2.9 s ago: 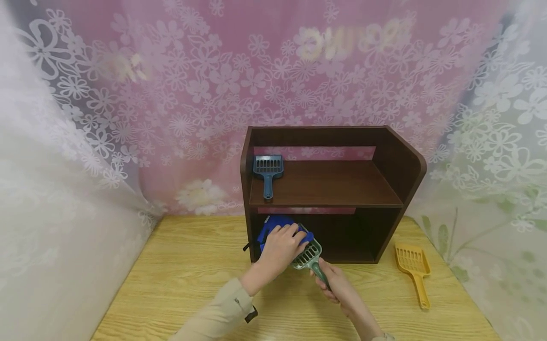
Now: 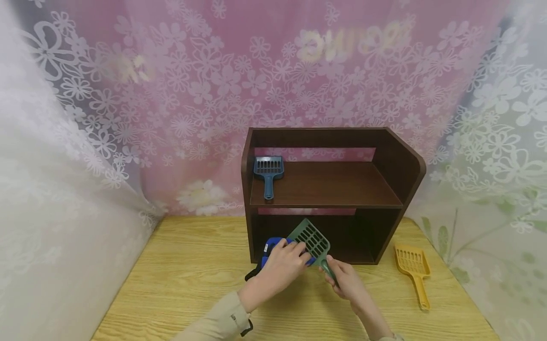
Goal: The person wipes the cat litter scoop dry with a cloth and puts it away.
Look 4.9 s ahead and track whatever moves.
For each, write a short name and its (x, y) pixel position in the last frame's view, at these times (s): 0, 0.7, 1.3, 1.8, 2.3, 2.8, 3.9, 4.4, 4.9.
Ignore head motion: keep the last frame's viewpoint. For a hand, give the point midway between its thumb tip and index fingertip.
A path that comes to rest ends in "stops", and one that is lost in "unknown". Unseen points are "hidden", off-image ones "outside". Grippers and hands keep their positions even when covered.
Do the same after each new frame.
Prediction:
green litter scoop: (315, 247) (322, 251) (310, 256) (304, 264) (316, 256) (304, 273) (295, 286) (306, 284) (325, 264)
blue cloth: (274, 252) (269, 269) (274, 274) (269, 269) (266, 277) (261, 273) (262, 271) (261, 273) (266, 272)
left hand: (313, 258) (290, 233) (291, 230) (295, 227) (292, 239) (294, 236) (311, 256) (298, 248) (291, 241)
right hand: (329, 263) (337, 264) (327, 271) (323, 278) (334, 272) (327, 284) (318, 287) (330, 286) (344, 278)

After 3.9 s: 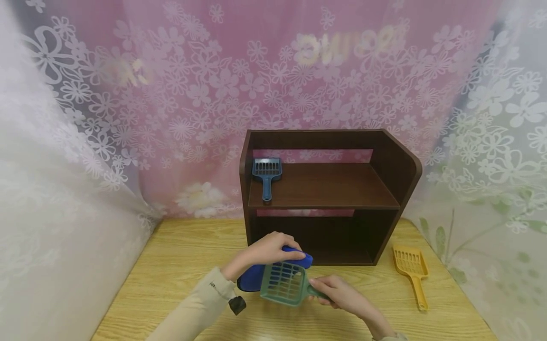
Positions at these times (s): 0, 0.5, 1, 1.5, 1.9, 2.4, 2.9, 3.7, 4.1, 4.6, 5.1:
green litter scoop: (293, 287) (305, 284) (323, 264) (320, 257) (320, 257) (326, 245) (322, 251) (314, 270) (312, 272) (329, 260) (337, 245)
blue cloth: (261, 272) (259, 274) (264, 273) (285, 272) (296, 276) (304, 297) (290, 283) (274, 276) (275, 275) (272, 281) (268, 281)
left hand: (309, 257) (296, 249) (289, 242) (297, 234) (304, 240) (314, 256) (303, 240) (299, 240) (301, 237) (297, 248) (294, 251)
right hand: (316, 288) (328, 287) (342, 279) (331, 276) (328, 274) (333, 261) (331, 268) (332, 287) (330, 288) (346, 277) (355, 263)

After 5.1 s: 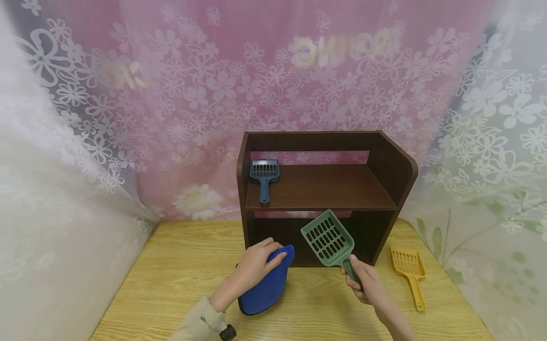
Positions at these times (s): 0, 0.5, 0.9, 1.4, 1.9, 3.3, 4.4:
green litter scoop: (334, 246) (334, 208) (325, 177) (318, 173) (309, 176) stops
right hand: (352, 264) (349, 228) (342, 195) (325, 182) (319, 181) (384, 205) (430, 265)

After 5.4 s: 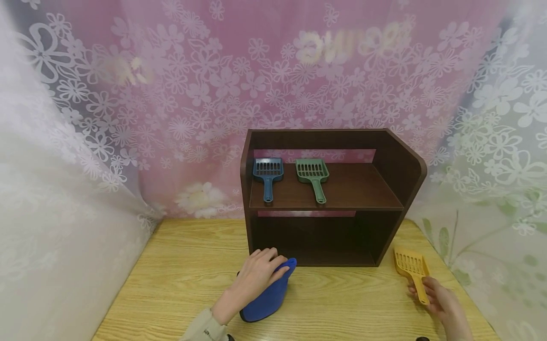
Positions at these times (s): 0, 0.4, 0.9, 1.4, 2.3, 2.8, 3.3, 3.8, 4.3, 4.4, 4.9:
yellow litter scoop: (414, 271) (417, 274) (421, 274) (415, 282) (377, 283) (351, 276) (330, 277) (322, 277) (322, 276) (321, 275) (316, 275)
blue cloth: (267, 293) (267, 293) (268, 294) (269, 294) (270, 294) (269, 289) (271, 263) (287, 261) (286, 252) (286, 251) (280, 259)
left hand: (294, 264) (294, 265) (295, 265) (296, 266) (297, 266) (295, 262) (300, 236) (324, 255) (327, 265) (327, 263) (311, 244)
right hand: (425, 277) (426, 278) (429, 281) (425, 291) (386, 293) (361, 286) (341, 285) (333, 281) (331, 279) stops

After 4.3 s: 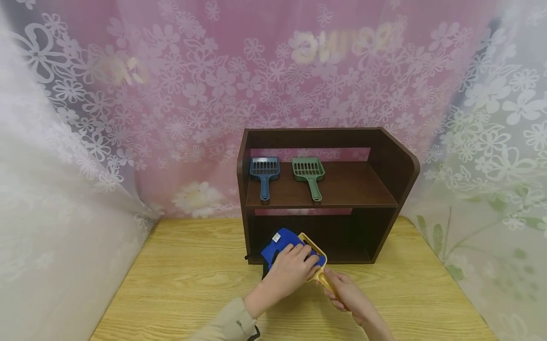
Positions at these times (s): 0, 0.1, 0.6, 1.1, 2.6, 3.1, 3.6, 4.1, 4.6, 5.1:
yellow litter scoop: (316, 270) (316, 269) (310, 268) (314, 268) (322, 259) (312, 265) (322, 259) (316, 257) (305, 268) (318, 260)
blue cloth: (283, 250) (282, 248) (277, 257) (285, 242) (285, 247) (277, 261) (271, 271) (280, 279) (274, 274) (271, 282)
left hand: (323, 262) (323, 260) (307, 241) (318, 254) (304, 252) (305, 242) (295, 238) (295, 235) (295, 232) (294, 243)
right hand: (327, 276) (326, 274) (325, 276) (324, 274) (335, 268) (327, 274) (338, 270) (332, 269) (323, 279) (334, 273)

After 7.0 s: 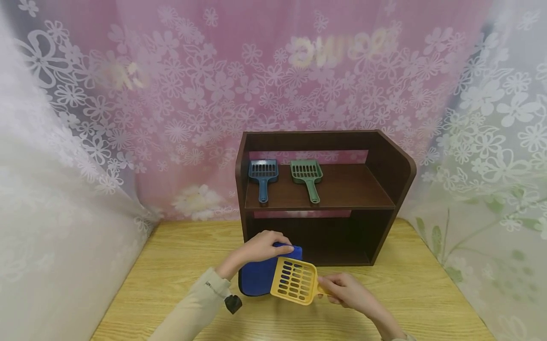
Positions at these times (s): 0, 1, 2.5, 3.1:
yellow litter scoop: (303, 283) (322, 255) (318, 253) (314, 265)
blue cloth: (262, 272) (277, 271) (285, 281) (277, 276)
left hand: (299, 249) (291, 236) (297, 240) (297, 237)
right hand: (325, 286) (336, 268) (330, 269) (330, 281)

